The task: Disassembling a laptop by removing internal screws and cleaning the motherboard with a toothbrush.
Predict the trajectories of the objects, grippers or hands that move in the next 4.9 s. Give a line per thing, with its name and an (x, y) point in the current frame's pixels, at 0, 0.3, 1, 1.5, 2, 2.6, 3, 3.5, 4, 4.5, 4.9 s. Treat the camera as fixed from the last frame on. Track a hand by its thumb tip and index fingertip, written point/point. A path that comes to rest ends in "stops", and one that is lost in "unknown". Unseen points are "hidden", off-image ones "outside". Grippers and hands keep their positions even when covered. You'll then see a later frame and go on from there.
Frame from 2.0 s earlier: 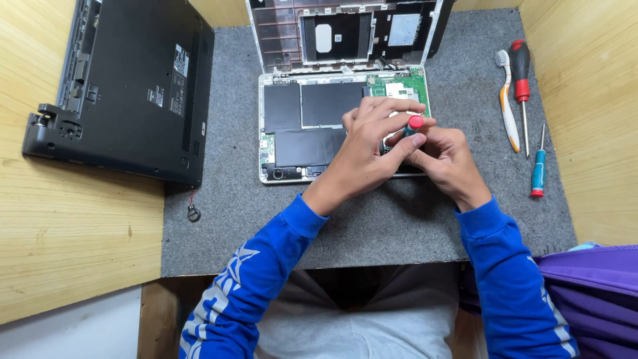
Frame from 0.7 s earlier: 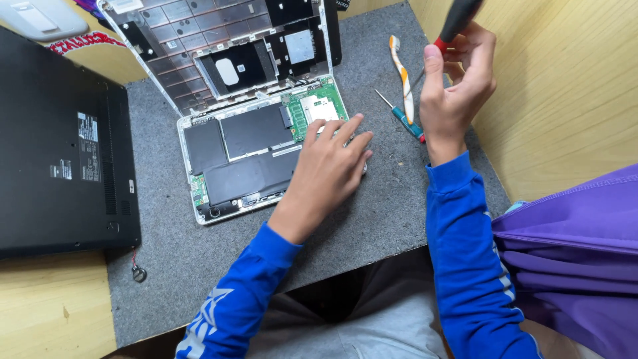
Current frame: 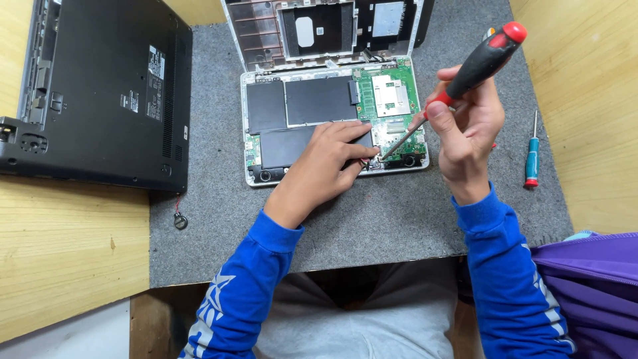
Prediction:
large red and black screwdriver: (461, 84) (446, 87) (433, 106) (413, 102) (419, 99) (417, 102) (424, 105) (418, 103) (469, 72) (489, 72) (480, 75)
left hand: (357, 166)/(379, 153) (357, 165)/(378, 154) (356, 164)/(375, 159) (401, 144)/(413, 124) (404, 143)/(387, 146) (400, 146)/(394, 144) (402, 149)/(392, 144) (406, 152)/(387, 149) (376, 153)/(388, 143) (383, 143)/(376, 143) (217, 148)/(212, 137)
right hand: (433, 100)/(441, 76) (420, 106)/(430, 81) (399, 132)/(417, 102) (385, 131)/(390, 110) (412, 138)/(421, 102) (392, 146)/(392, 106) (395, 140)/(385, 104) (388, 139)/(383, 114) (430, 94)/(431, 75) (449, 83)/(450, 63) (446, 81)/(454, 66)

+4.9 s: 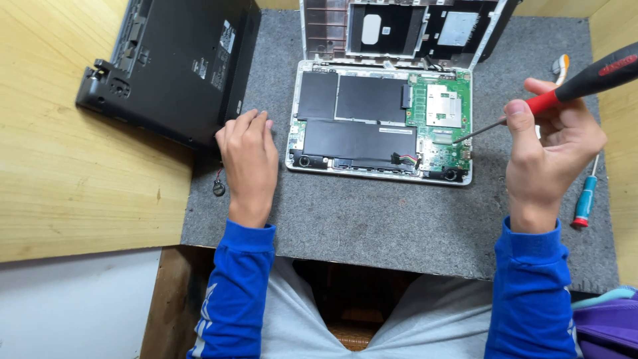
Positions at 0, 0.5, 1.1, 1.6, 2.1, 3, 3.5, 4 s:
large red and black screwdriver: (560, 95) (542, 93) (547, 102) (559, 93) (543, 90) (542, 98) (541, 101) (551, 109)
left hand: (269, 124)/(266, 113) (259, 144)/(267, 119) (269, 120)/(273, 123) (284, 114)/(280, 106) (485, 144)/(498, 137) (473, 158)/(476, 157) (470, 156)/(477, 154) (487, 157)/(501, 142)
right hand: (514, 98)/(526, 84) (494, 100)/(516, 87) (498, 111)/(521, 86) (511, 112)/(537, 86) (503, 112)/(522, 89) (498, 114)/(515, 97) (500, 118)/(514, 100) (512, 122)/(518, 114)

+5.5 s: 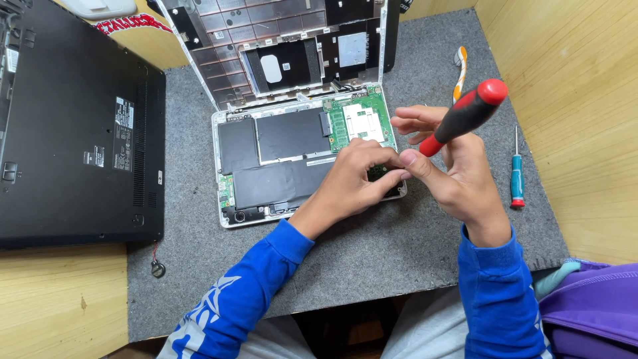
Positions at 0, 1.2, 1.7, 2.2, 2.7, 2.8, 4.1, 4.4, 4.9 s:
large red and black screwdriver: (450, 128) (434, 112) (437, 112) (469, 137) (485, 130) (485, 130) (496, 129) (520, 118) (404, 82)
left hand: (410, 174)/(405, 174) (391, 171)/(404, 171) (391, 171)/(403, 172) (408, 180)/(404, 173) (383, 168)/(406, 166) (384, 171)/(406, 169) (396, 172)/(397, 173) (259, 140)/(252, 148) (182, 195)/(184, 196)
right hand: (401, 153)/(402, 112) (418, 141)/(420, 123) (421, 141)/(423, 123) (413, 149)/(416, 123) (428, 134)/(435, 117) (426, 132)/(434, 117) (438, 124)/(443, 113) (499, 101)/(479, 109) (390, 89)/(389, 96)

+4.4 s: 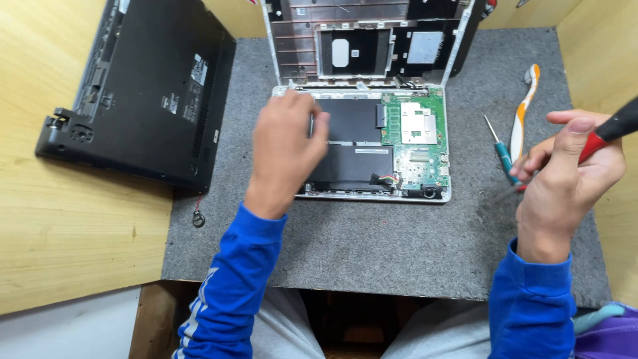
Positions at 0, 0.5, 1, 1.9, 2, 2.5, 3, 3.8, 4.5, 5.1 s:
large red and black screwdriver: (601, 137) (476, 85) (448, 91) (567, 96) (572, 91) (534, 88) (520, 92) (518, 96) (507, 86) (504, 83)
left hand: (323, 115)/(314, 121) (237, 154)/(237, 156) (232, 159)/(239, 141) (389, 130)/(384, 90) (398, 132)/(395, 89) (394, 129)/(390, 96) (395, 130)/(391, 96) (396, 130)/(391, 96) (447, 134)/(477, 124) (468, 132)/(453, 132)
right hand: (584, 114)/(554, 123) (458, 91)/(455, 97) (439, 98)/(446, 111) (574, 81)/(541, 81) (564, 71)/(535, 84) (496, 78)/(496, 103) (481, 87)/(484, 108) (480, 90)/(483, 115) (475, 92)/(459, 90) (476, 102)/(498, 58)

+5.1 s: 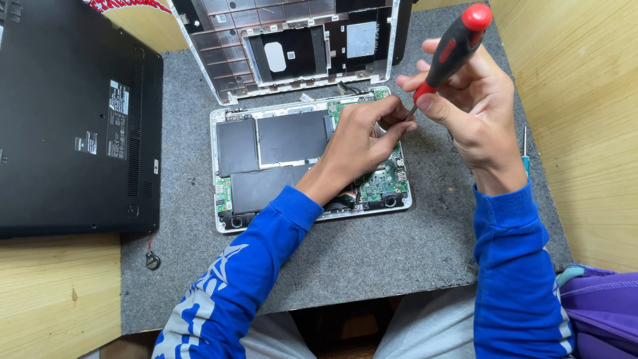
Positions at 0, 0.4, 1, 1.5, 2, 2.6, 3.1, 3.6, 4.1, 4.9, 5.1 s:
large red and black screwdriver: (439, 73) (430, 73) (440, 65) (424, 68) (439, 68) (495, 52) (510, 51) (449, 64) (464, 67) (483, 56) (455, 66)
opened white laptop with exposed motherboard: (309, 160) (309, 160) (309, 160) (309, 160) (309, 160) (309, 160) (309, 160) (309, 160) (304, 161) (311, 200) (311, 200)
left hand: (414, 125)/(400, 127) (420, 126)/(392, 130) (410, 127)/(424, 110) (413, 124)/(417, 119) (419, 130)/(397, 129) (384, 124)/(402, 108) (343, 103)/(357, 79) (173, 193)/(182, 159) (210, 157)/(209, 131) (339, 146)/(333, 133) (338, 152)/(334, 138)
right hand: (414, 97)/(428, 46) (414, 90)/(412, 76) (422, 85)/(414, 43) (417, 93)/(411, 74) (408, 103)/(411, 70) (454, 66)/(463, 40) (478, 52)/(490, 33) (413, 76)/(425, 61) (423, 68)/(442, 56) (444, 63)/(457, 48) (418, 76)/(432, 62)

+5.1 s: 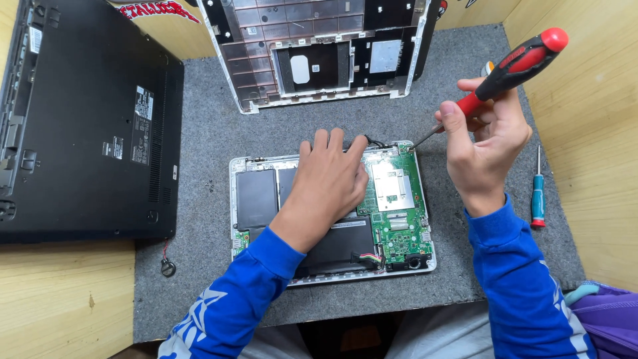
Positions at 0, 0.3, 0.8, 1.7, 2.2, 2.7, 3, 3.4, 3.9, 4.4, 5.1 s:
large red and black screwdriver: (484, 92) (479, 96) (475, 98) (452, 97) (450, 100) (454, 91) (459, 86) (454, 85) (502, 80) (488, 81) (498, 82)
left hand: (359, 167)/(355, 153) (359, 163)/(354, 151) (362, 153)/(350, 150) (414, 137)/(417, 141) (421, 138)/(407, 142) (429, 141)/(406, 143) (426, 138)/(417, 138) (424, 136)/(427, 133) (391, 142)/(403, 136) (394, 147)/(407, 144) (397, 146)/(394, 150)
right hand: (447, 99)/(462, 87) (442, 101)/(457, 88) (438, 107)/(455, 94) (424, 119)/(428, 85) (425, 130)/(441, 78) (429, 117)/(434, 87) (439, 110)/(444, 64) (437, 111)/(431, 84) (460, 97)/(472, 70) (447, 100)/(459, 75) (458, 92)/(473, 72)

